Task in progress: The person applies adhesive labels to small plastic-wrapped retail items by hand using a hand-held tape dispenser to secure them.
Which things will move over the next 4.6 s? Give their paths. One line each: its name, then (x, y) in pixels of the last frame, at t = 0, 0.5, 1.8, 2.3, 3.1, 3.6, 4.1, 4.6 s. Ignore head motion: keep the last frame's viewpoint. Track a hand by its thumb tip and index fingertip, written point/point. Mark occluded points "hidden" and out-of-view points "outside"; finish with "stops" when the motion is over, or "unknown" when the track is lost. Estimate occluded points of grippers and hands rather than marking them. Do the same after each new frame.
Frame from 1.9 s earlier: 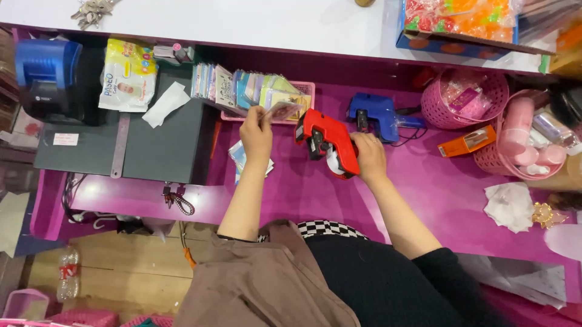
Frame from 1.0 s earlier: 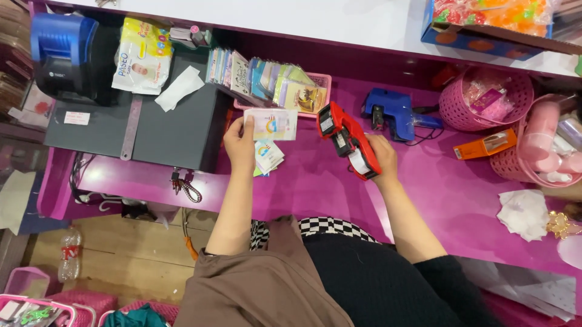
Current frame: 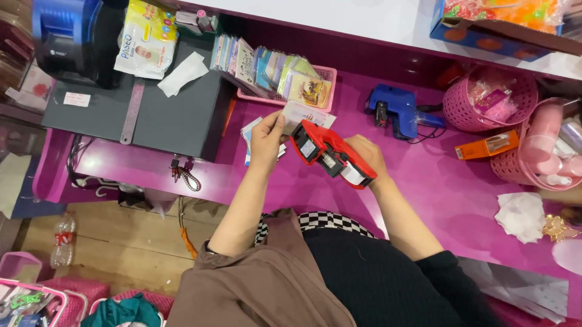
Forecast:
red price label gun: (333, 154) (331, 150) (352, 136) (353, 135) (346, 140) (338, 149) (326, 149) (328, 144)
white rainbow packet: (307, 118) (288, 113) (273, 146) (273, 146) (273, 146) (273, 146) (273, 146) hidden
yellow packet: (308, 91) (308, 91) (311, 89) (306, 92) (280, 116) (284, 119) (297, 117) (264, 142)
left hand: (282, 116)/(287, 110) (263, 110)/(269, 105) (302, 98)/(291, 81) (288, 89)/(284, 86) (265, 109)/(253, 94) (264, 107)/(267, 102) (272, 110)/(280, 105) (251, 119)/(251, 119)
right hand: (338, 153)/(341, 145) (343, 156)/(344, 146) (353, 158)/(362, 144) (353, 156)/(362, 144) (347, 161)/(355, 139) (339, 158)/(346, 148) (336, 154)/(337, 146) (341, 161)/(342, 148)

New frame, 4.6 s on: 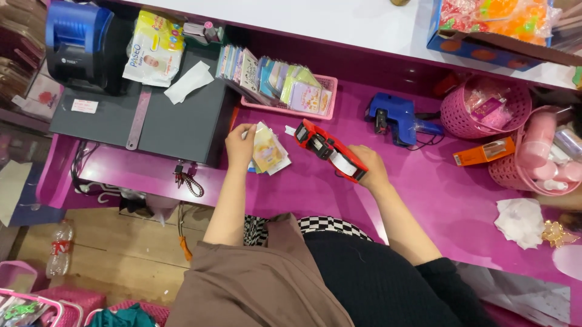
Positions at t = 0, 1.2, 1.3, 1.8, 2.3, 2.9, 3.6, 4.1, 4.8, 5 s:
red price label gun: (329, 150) (345, 143) (345, 142) (347, 140) (348, 140) (343, 142) (331, 152) (333, 155) (327, 156) (328, 152)
lilac rainbow packet: (310, 99) (310, 99) (314, 98) (313, 97) (312, 96) (282, 107) (280, 113) (289, 129) (279, 127) (269, 144)
left hand: (254, 125)/(254, 125) (304, 102)/(296, 88) (305, 106)/(296, 87) (296, 107)/(293, 93) (298, 101)/(293, 96) (286, 118)/(273, 117) (264, 116)/(257, 105) (276, 120)/(278, 113) (258, 113)/(261, 107) (252, 122)/(253, 119)
right hand: (343, 167)/(343, 154) (357, 168)/(359, 150) (358, 167)/(359, 150) (355, 164)/(358, 147) (355, 164)/(359, 150) (347, 164)/(355, 153) (339, 165)/(343, 152) (339, 162)/(344, 156) (341, 163)/(342, 156) (341, 167)/(342, 154)

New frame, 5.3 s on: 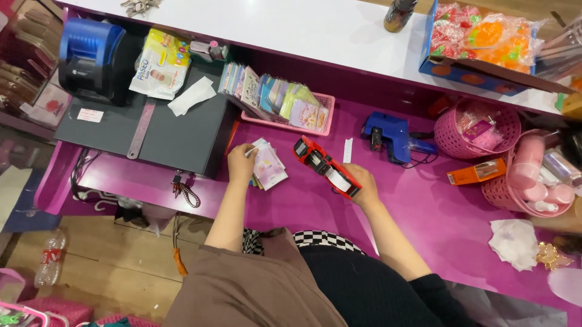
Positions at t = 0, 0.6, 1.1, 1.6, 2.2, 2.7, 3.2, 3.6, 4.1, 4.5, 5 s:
red price label gun: (326, 166) (341, 162) (344, 160) (348, 159) (349, 163) (334, 171) (328, 166) (325, 166) (321, 168) (334, 163) (356, 159)
lilac rainbow packet: (307, 115) (309, 112) (312, 109) (304, 119) (286, 121) (302, 138) (303, 138) (275, 142) (262, 162) (268, 164) (268, 164)
left hand: (256, 149)/(254, 148) (295, 124)/(288, 113) (288, 117)/(286, 117) (303, 124)/(286, 115) (266, 120)/(261, 110) (286, 124)/(286, 119) (287, 124)/(291, 121) (259, 121)/(263, 118) (253, 147)/(253, 146) (271, 135)/(268, 131) (300, 123)/(292, 118)
right hand: (335, 183)/(338, 169) (343, 181)/(350, 166) (344, 180)/(352, 166) (346, 177)/(353, 164) (345, 171)/(350, 168) (341, 172)/(346, 166) (340, 172)/(343, 165) (342, 178)/(341, 166) (342, 184)/(336, 168) (346, 181)/(345, 167) (353, 175)/(359, 167)

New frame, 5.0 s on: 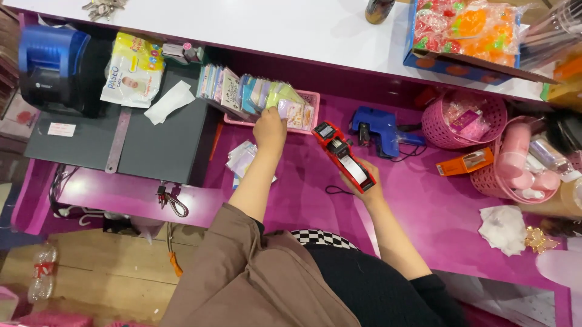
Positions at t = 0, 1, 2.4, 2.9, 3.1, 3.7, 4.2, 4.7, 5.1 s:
red price label gun: (344, 157) (339, 159) (313, 168) (318, 166) (318, 164) (319, 164) (331, 160) (334, 160) (326, 163)
lilac rainbow packet: (295, 114) (265, 136) (269, 158) (243, 170) (238, 164) (239, 173) (235, 179) stops
lilac rainbow packet: hidden (290, 116) (290, 116) (290, 116) (290, 116) (290, 116) (290, 114) (273, 119) (247, 135)
left hand: (285, 122)/(276, 117) (270, 122)/(256, 124) (273, 130)/(279, 124) (259, 125)/(264, 119) (245, 126)/(246, 120) (244, 148)/(235, 145) (282, 126)/(273, 120) (267, 121)/(267, 116) (247, 141)/(239, 135)
right hand: (341, 174)/(347, 165) (333, 171)/(339, 166) (334, 162)/(331, 157) (337, 165)/(335, 160) (336, 166)/(335, 161) (334, 170)/(334, 163) (345, 167)/(346, 161) (346, 167)/(348, 161) (337, 170)/(339, 162)

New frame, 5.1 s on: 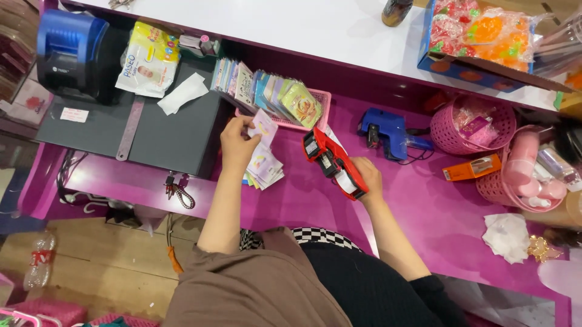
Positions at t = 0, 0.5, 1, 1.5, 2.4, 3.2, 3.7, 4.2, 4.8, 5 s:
red price label gun: (335, 162) (332, 172) (335, 172) (329, 174) (330, 180) (322, 177) (326, 172) (322, 170) (337, 156) (339, 154)
lilac rainbow packet: (263, 128) (271, 151) (282, 146) (282, 141) (277, 144) (292, 149) (273, 145) (259, 160) (270, 172) (270, 172)
left hand: (259, 136)/(252, 129) (248, 140)/(248, 137) (261, 143)/(259, 135) (260, 145)/(258, 135) (256, 149)/(264, 141) (270, 155)/(275, 146) (251, 146)/(259, 138) (247, 150)/(241, 144) (296, 110)/(286, 93) (295, 114)/(287, 98)
right hand: (346, 169)/(349, 161) (338, 173)/(341, 166) (338, 175)/(342, 171) (336, 174)/(339, 170) (340, 174)/(338, 175) (332, 177)/(334, 173) (343, 178)/(339, 170) (343, 184)/(335, 169) (353, 178)/(351, 158) (354, 177)/(352, 156)

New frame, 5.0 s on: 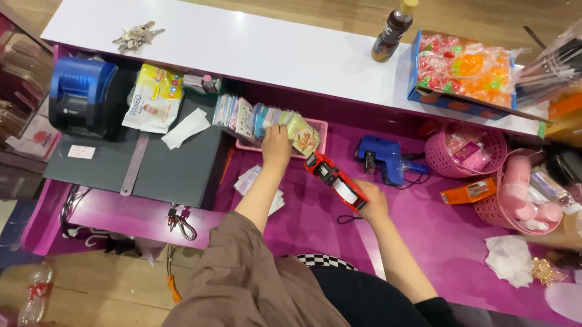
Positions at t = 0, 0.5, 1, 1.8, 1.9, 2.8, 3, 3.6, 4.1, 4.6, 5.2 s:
red price label gun: (336, 181) (335, 181) (337, 182) (335, 186) (334, 188) (338, 203) (331, 204) (320, 208) (318, 203) (324, 198) (323, 197)
green packet: (303, 135) (301, 136) (288, 146) (271, 164) (273, 165) (286, 175) (286, 175) (291, 177) (295, 178) (276, 177) (262, 195)
left hand: (292, 143)/(284, 129) (287, 141)/(281, 139) (273, 142)/(272, 138) (262, 168)/(247, 153) (265, 168)/(257, 157) (265, 169)/(269, 163) (266, 170)/(271, 164) (267, 171)/(272, 163) (272, 174)/(279, 166) (253, 170)/(260, 163) (251, 184)/(245, 177)
right hand: (353, 203)/(349, 182) (348, 204)/(347, 183) (343, 204)/(348, 184) (339, 206)/(345, 188) (340, 208)/(344, 188) (338, 207)/(344, 204) (340, 202)/(342, 200) (340, 198)/(338, 190) (339, 197)/(333, 192) (342, 198)/(338, 192) (340, 204)/(338, 194)

